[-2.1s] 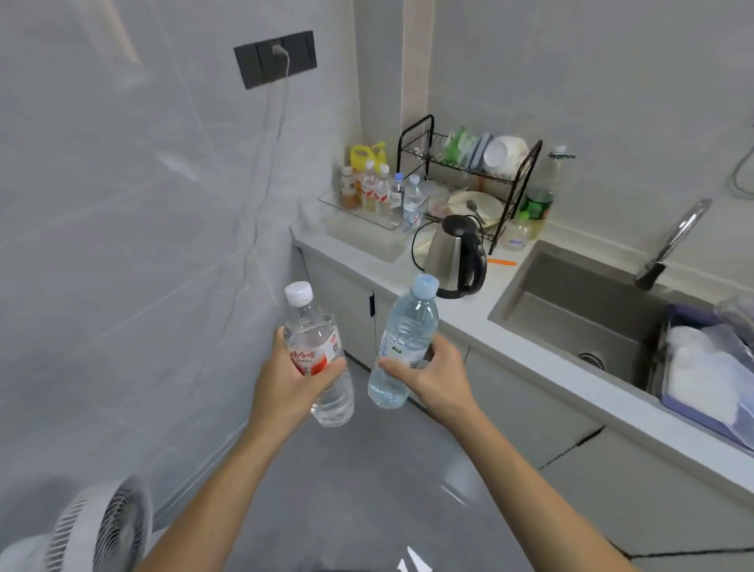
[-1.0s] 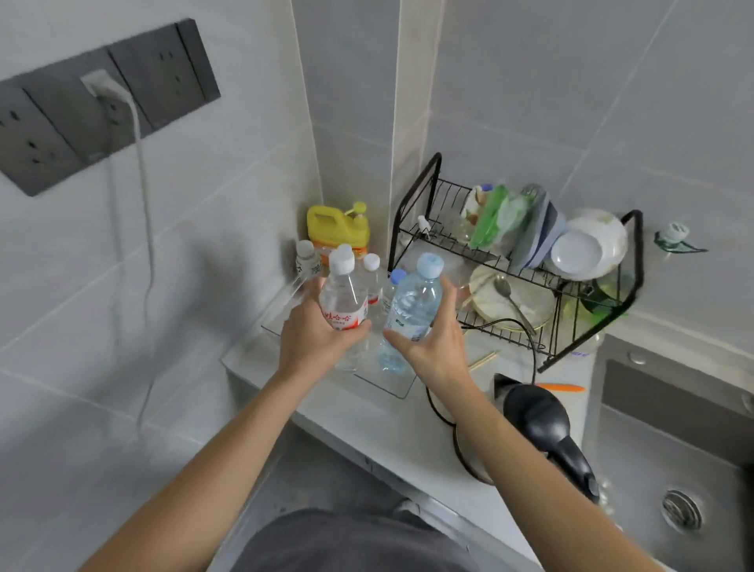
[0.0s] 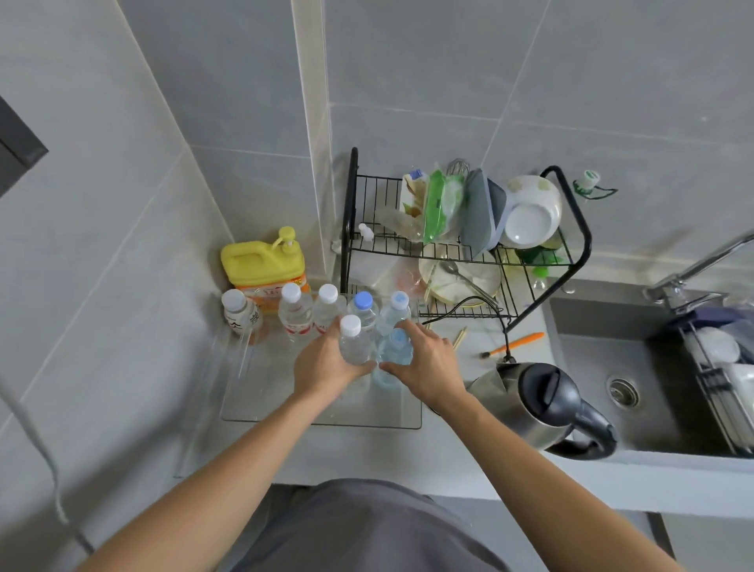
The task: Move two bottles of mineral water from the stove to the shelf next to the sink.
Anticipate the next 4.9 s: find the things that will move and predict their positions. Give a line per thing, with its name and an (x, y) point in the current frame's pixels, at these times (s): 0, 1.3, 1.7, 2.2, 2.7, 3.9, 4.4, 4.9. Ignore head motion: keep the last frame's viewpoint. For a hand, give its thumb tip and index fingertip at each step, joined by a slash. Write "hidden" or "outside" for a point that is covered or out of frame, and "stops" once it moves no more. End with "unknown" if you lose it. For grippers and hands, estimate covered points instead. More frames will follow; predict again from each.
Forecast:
left hand: (380, 360)/(350, 326) (364, 347)/(370, 327) (368, 346)/(370, 317) (402, 304)/(397, 271) (720, 455)/(741, 394) unknown
right hand: (378, 365)/(397, 333) (395, 346)/(398, 321) (393, 348)/(400, 326) (439, 313)/(452, 295) outside unknown

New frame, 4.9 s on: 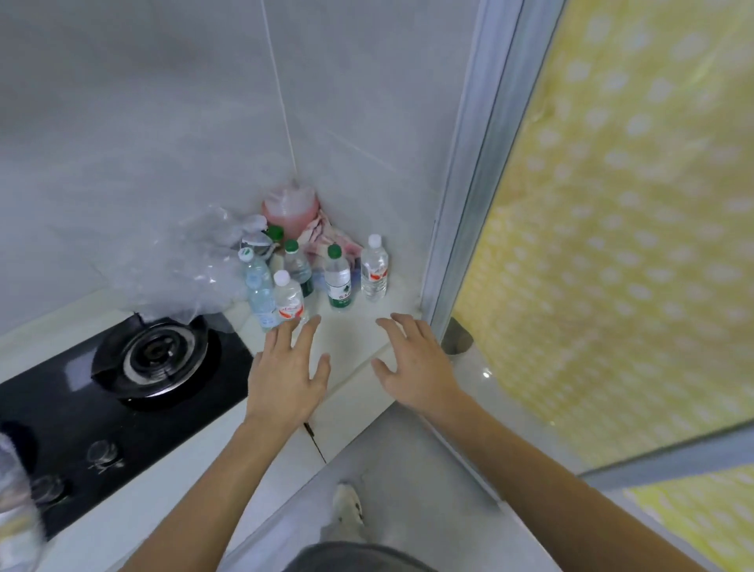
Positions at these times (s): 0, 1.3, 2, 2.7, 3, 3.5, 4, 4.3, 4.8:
green-capped water bottle with green and white label: (338, 277) (317, 323) (295, 341) (231, 471) outside hidden hidden hidden hidden
white-capped water bottle with red label: (375, 268) (352, 298) (342, 317) (287, 388) outside hidden hidden hidden hidden
left hand: (325, 358)/(313, 320) (315, 301)/(307, 295) (317, 341)/(296, 324) (252, 443)/(201, 456) outside unknown
right hand: (375, 361)/(381, 321) (353, 278)/(349, 271) (341, 331)/(334, 302) (290, 402)/(274, 372) outside unknown

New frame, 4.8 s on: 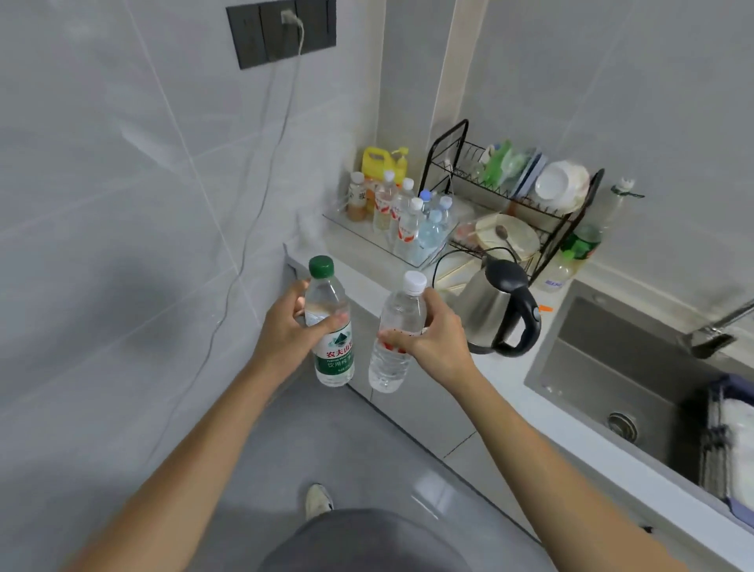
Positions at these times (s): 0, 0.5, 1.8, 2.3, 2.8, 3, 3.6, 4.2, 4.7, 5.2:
green-capped water bottle with green and white label: (330, 323) (352, 179) (357, 196) (355, 191) (366, 182) (367, 181) (367, 180) (373, 177) (379, 173) hidden
white-capped water bottle with red label: (398, 333) (401, 207) (382, 227) (381, 220) (387, 212) (387, 211) (387, 210) (390, 210) (390, 210) hidden
left hand: (345, 316)/(328, 292) (364, 187)/(350, 176) (364, 222)/(367, 205) (365, 209)/(363, 198) (372, 196)/(379, 187) (374, 194)/(383, 185) (375, 197)/(382, 188) (382, 179)/(386, 164) (481, 242)/(503, 220) outside
right hand: (382, 336)/(403, 305) (386, 204)/(408, 186) (370, 229)/(384, 216) (382, 210)/(387, 201) (395, 203)/(398, 194) (394, 203)/(398, 193) (394, 205)/(398, 195) (406, 188)/(422, 182) (495, 270)/(529, 268) outside

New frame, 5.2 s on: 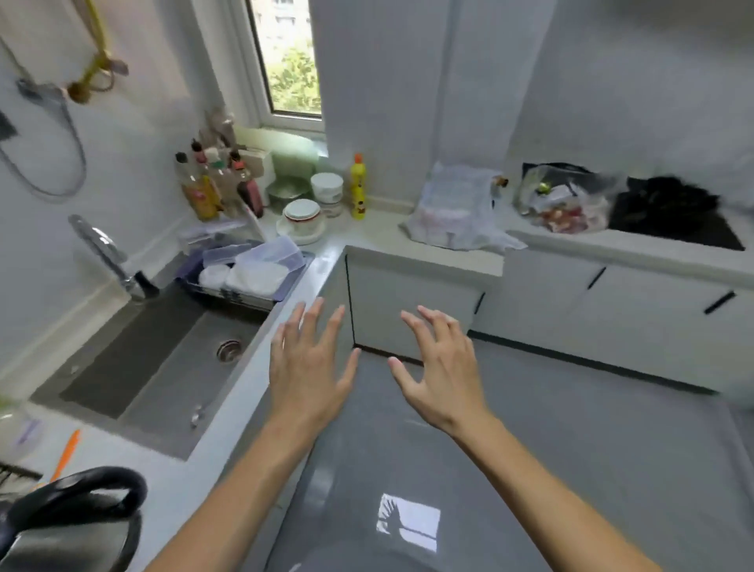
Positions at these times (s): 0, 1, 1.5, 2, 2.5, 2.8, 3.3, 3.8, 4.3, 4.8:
light blue water bottle with blue cap: hidden outside outside outside outside outside outside outside outside (715, 227)
white-capped water bottle with red label: hidden outside outside outside outside outside outside outside outside (723, 203)
left hand: (357, 350)/(339, 307) (743, 216)/(741, 195) outside outside outside outside outside outside outside outside/(720, 181)
right hand: (392, 357)/(405, 316) outside outside outside outside outside outside outside outside (748, 190)/(719, 173)

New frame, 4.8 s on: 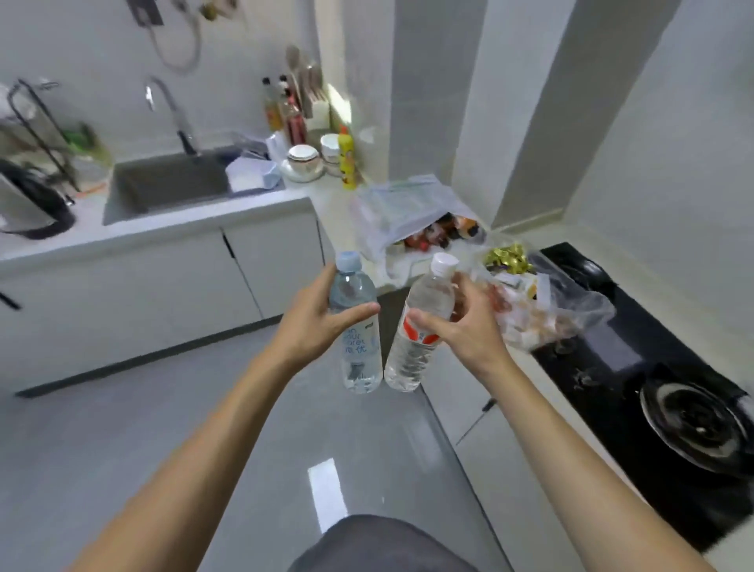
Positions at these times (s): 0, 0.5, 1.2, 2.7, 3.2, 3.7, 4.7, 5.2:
light blue water bottle with blue cap: (356, 323) (68, 294) outside outside outside outside outside outside
white-capped water bottle with red label: (421, 323) (133, 271) outside outside outside outside outside outside
left hand: (378, 302)/(361, 263) (75, 265)/(49, 252) outside outside outside outside outside outside
right hand: (411, 311)/(429, 279) (112, 265)/(130, 239) outside outside outside outside outside outside

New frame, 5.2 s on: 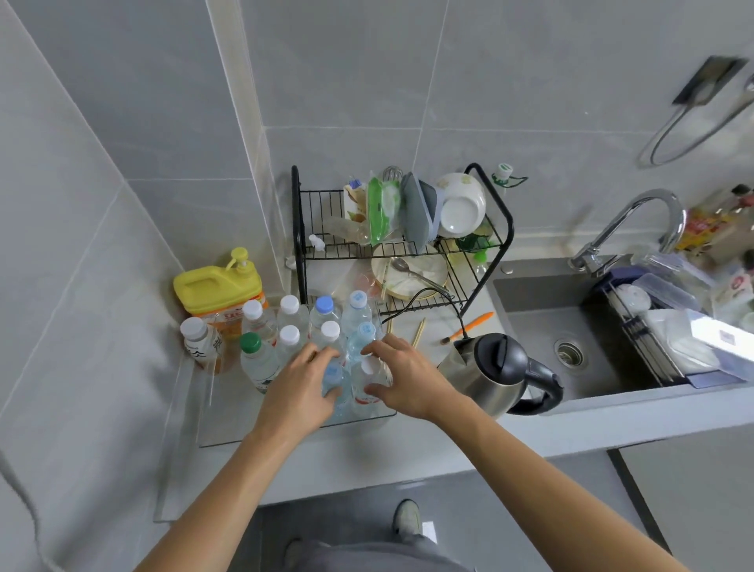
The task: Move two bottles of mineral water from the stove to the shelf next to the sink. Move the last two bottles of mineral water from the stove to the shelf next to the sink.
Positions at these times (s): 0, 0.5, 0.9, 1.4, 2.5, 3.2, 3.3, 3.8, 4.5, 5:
light blue water bottle with blue cap: (336, 383) (362, 405) hidden hidden hidden hidden hidden hidden hidden hidden
white-capped water bottle with red label: (369, 386) (390, 390) hidden hidden hidden hidden hidden hidden hidden hidden
left hand: (339, 388)/(338, 357) (501, 391)/(499, 349) outside outside unknown
right hand: (366, 387)/(366, 351) (577, 414)/(587, 392) outside outside unknown

